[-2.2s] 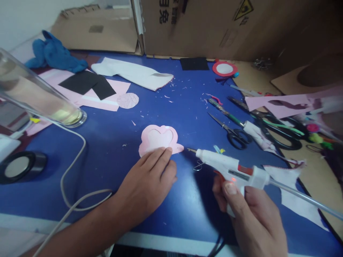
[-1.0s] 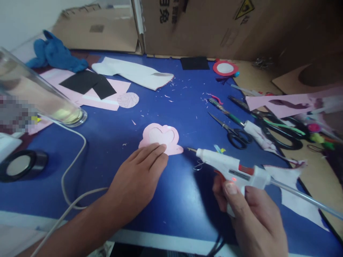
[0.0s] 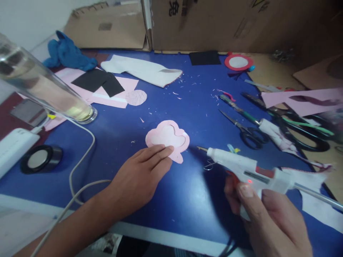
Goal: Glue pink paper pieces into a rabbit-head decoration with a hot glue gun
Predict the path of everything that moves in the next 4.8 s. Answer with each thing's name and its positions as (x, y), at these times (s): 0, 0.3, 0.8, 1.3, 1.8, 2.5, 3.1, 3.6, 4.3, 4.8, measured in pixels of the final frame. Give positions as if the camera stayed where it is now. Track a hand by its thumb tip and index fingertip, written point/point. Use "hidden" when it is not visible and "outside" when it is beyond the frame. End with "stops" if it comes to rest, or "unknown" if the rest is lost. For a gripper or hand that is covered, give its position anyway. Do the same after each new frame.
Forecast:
white hot glue gun: (249, 173) (249, 174) (248, 174) (245, 172) (231, 175) (225, 173) (221, 173) (218, 173) (213, 174) (218, 174)
left hand: (157, 167)/(170, 165) (159, 167)/(171, 165) (160, 168)/(171, 166) (170, 162)/(175, 158) (171, 159)/(178, 157) (171, 159)/(178, 157) (169, 155)/(175, 161) stops
right hand: (236, 184)/(229, 199) (236, 183)/(228, 199) (235, 185)/(228, 198) (233, 183)/(229, 198) (223, 190)/(228, 205) (216, 187)/(218, 198) (213, 184)/(214, 196) (211, 185)/(220, 205) (207, 189)/(212, 200) (210, 188)/(220, 204)

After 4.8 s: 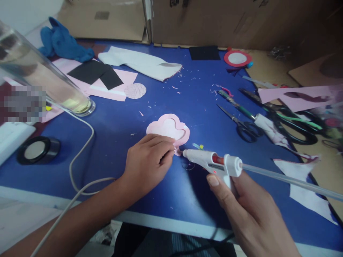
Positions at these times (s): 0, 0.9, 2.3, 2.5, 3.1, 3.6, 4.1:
white hot glue gun: (215, 163) (216, 163) (218, 161) (234, 162) (242, 163) (246, 163) (249, 161)
left hand: (168, 147)/(174, 153) (168, 148)/(174, 153) (168, 148)/(175, 153) (169, 150)/(176, 153) (173, 155)/(181, 151) (176, 157)/(181, 153) (177, 162)/(180, 152)
right hand: (207, 176)/(215, 191) (208, 174)/(219, 192) (211, 172)/(217, 187) (225, 172)/(227, 191) (233, 174)/(231, 198) (233, 173)/(226, 189) (235, 170)/(221, 174)

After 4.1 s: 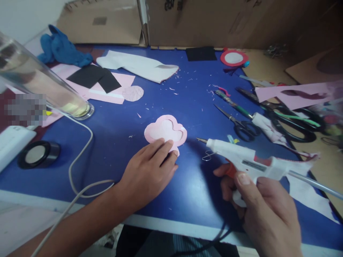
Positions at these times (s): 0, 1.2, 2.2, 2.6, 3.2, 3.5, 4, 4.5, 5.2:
white hot glue gun: (246, 161) (248, 161) (250, 160) (251, 160) (254, 161) (259, 164) (269, 172) (270, 175) (265, 173)
left hand: (175, 163)/(178, 153) (174, 177)/(186, 158) (174, 183)/(185, 168) (168, 176)/(179, 163) (167, 173)/(177, 157) (168, 170)/(176, 155) (170, 171)/(181, 156) (166, 168)/(176, 149) (161, 154)/(170, 137)
right hand: (232, 170)/(220, 174) (234, 170)/(219, 173) (235, 168)/(219, 174) (236, 169)/(219, 175) (238, 171)/(220, 176) (245, 172)/(225, 177) (257, 182)/(233, 181) (259, 186)/(232, 182) (257, 186)/(232, 181)

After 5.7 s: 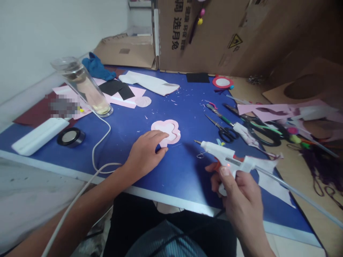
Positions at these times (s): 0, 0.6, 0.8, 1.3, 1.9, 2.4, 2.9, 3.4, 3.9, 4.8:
white hot glue gun: (229, 158) (228, 158) (227, 158) (228, 158) (223, 157) (196, 148) (189, 145) (188, 144) (190, 145) (199, 144)
left hand: (163, 146)/(169, 136) (169, 142)/(175, 135) (168, 141)/(175, 135) (170, 141)/(176, 136) (166, 137)/(172, 133) stops
right hand: (221, 164)/(210, 170) (219, 165)/(209, 169) (218, 165)/(209, 169) (218, 165)/(209, 169) (214, 164)/(206, 169) (190, 154)/(188, 158) (185, 151)/(184, 153) (185, 152)/(185, 155) (187, 152)/(188, 155) (194, 150)/(196, 158)

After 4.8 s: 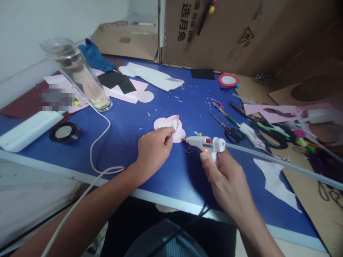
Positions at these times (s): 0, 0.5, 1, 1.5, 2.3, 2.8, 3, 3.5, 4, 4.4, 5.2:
white hot glue gun: (207, 145) (207, 142) (207, 143) (223, 146) (234, 149) (236, 150) stops
left hand: (169, 138)/(175, 133) (169, 137)/(176, 133) (170, 138)/(176, 135) (169, 136)/(177, 134) (171, 137)/(178, 136) (164, 147)/(178, 144) (166, 151)/(178, 149) (171, 152)/(179, 151) (174, 155)/(181, 151) (176, 153)/(181, 149) (178, 151)/(182, 146)
right hand: (202, 151)/(202, 159) (203, 148)/(202, 154) (203, 149)/(202, 155) (216, 152)/(213, 163) (227, 155)/(218, 164) (229, 156)/(219, 165) stops

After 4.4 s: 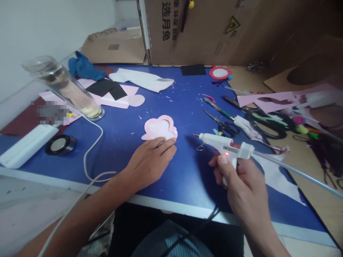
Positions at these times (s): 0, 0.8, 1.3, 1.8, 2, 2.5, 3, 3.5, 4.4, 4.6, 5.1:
white hot glue gun: (228, 147) (228, 147) (228, 147) (227, 147) (227, 147) (228, 147) (216, 132) (188, 112) (144, 104) (148, 104) (149, 105)
pink paper rabbit-head decoration: (160, 128) (160, 128) (160, 128) (157, 129) (157, 129) (158, 129) (159, 130) (151, 124) (160, 131) stops
left hand: (169, 155)/(175, 150) (171, 152)/(176, 147) (163, 143)/(172, 135) (156, 149)/(171, 138) (156, 149)/(170, 138) (158, 141)/(168, 131) (146, 126)/(145, 120) (169, 130)/(168, 135) (149, 119)/(152, 131) (151, 122)/(154, 133) (151, 122)/(155, 134)
right hand: (219, 154)/(213, 163) (220, 154)/(213, 163) (219, 154)/(213, 163) (218, 154)/(212, 164) (217, 154)/(212, 164) (219, 153)/(213, 163) (206, 136)/(205, 135) (180, 124)/(182, 121) (184, 144)/(165, 138) (186, 145)/(167, 137) (190, 141)/(173, 132)

